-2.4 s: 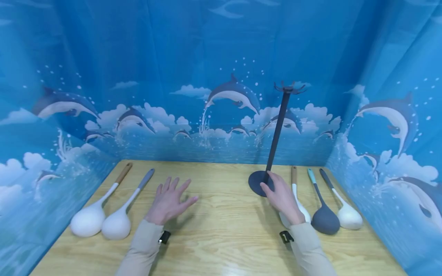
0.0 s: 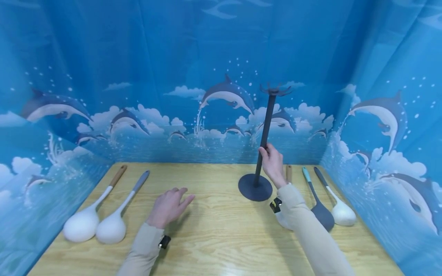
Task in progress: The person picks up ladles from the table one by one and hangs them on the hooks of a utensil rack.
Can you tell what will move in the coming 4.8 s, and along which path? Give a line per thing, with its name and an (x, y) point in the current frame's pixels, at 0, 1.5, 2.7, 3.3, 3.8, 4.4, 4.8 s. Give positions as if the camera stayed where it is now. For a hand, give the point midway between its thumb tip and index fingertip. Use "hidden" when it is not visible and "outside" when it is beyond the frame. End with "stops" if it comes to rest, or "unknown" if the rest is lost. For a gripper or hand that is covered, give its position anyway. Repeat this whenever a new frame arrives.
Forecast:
black utensil rack with hooks: (263, 146) (237, 155) (226, 160) stops
white ladle with grey handle: (122, 208) (122, 208) (125, 204) (135, 197) (144, 187) (152, 179) (164, 171)
left hand: (189, 194) (165, 191) (130, 199) (135, 195) (147, 180) (154, 174) (167, 167)
right hand: (259, 147) (232, 160) (221, 167) (220, 167) (231, 153) (250, 118) (246, 103)

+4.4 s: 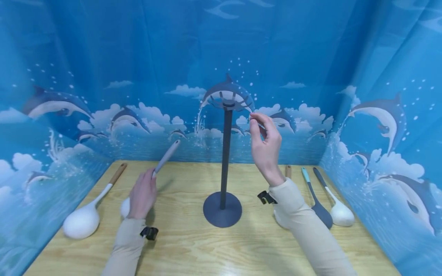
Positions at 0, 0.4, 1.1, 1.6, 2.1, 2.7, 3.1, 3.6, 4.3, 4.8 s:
white ladle with grey handle: (152, 177) (165, 169) (172, 159) (177, 149) (181, 144) (188, 139) (192, 135) (194, 134) (198, 134) (200, 132)
left hand: (154, 172) (167, 165) (177, 151) (181, 142) (185, 137) (192, 133) (195, 129) (198, 129) (199, 129) (202, 127)
right hand: (251, 117) (247, 103) (232, 103) (233, 102) (234, 101) stops

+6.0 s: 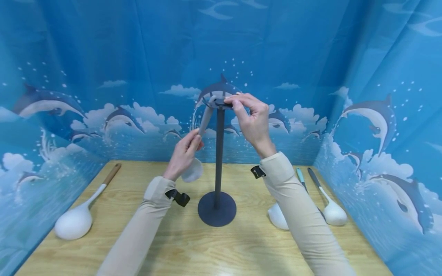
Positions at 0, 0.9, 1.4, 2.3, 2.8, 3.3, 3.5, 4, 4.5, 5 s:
white ladle with grey handle: (200, 136) (207, 141) (208, 142) stops
left hand: (203, 133) (210, 138) (211, 141) (209, 151) (204, 158) (194, 169) (190, 169) (170, 165) (169, 167) (159, 167)
right hand: (229, 100) (229, 100) (230, 100) (229, 100) (230, 100) (230, 100) (230, 100) (231, 99) (240, 95) (244, 117)

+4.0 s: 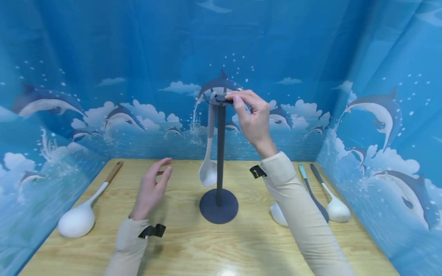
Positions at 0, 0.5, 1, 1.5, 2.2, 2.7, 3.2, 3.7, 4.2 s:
left hand: (171, 163) (170, 166) (160, 165) (154, 166) (148, 168) (140, 170) (131, 175) (112, 186) (102, 193)
right hand: (231, 96) (240, 91) (245, 114) (244, 135) (246, 157) (246, 162) (247, 165) (245, 168) (243, 171)

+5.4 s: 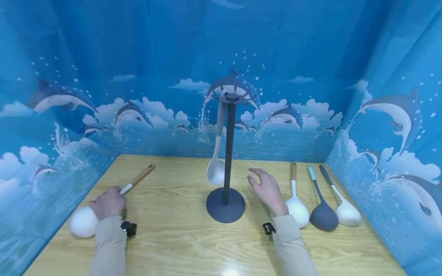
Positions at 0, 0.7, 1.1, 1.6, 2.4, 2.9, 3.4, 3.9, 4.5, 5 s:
white ladle with wooden handle: (119, 195) (130, 192) (140, 178) (153, 165) (167, 160) (169, 158) (174, 158) (180, 156) (187, 148) (192, 141)
left hand: (119, 198) (130, 189) (139, 177) (154, 163) (169, 158) (170, 158) (174, 158) (180, 158) (187, 149) (192, 143)
right hand: (248, 172) (247, 172) (246, 170) (242, 161) (256, 109) (243, 95) (237, 95) (235, 94) (237, 95) (240, 97)

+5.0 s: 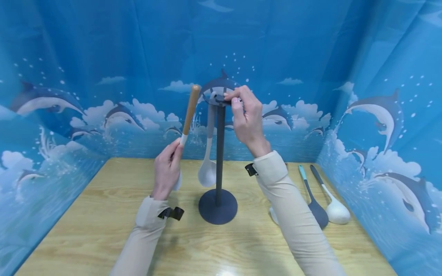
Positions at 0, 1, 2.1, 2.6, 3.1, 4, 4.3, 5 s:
white ladle with wooden handle: (182, 143) (190, 146) (200, 147) stops
left hand: (183, 145) (191, 146) (201, 151) (201, 149) (199, 143) (196, 121) (197, 116) (202, 97)
right hand: (230, 98) (230, 100) (231, 100) (231, 99) (229, 99) (245, 105) (250, 114) (251, 149)

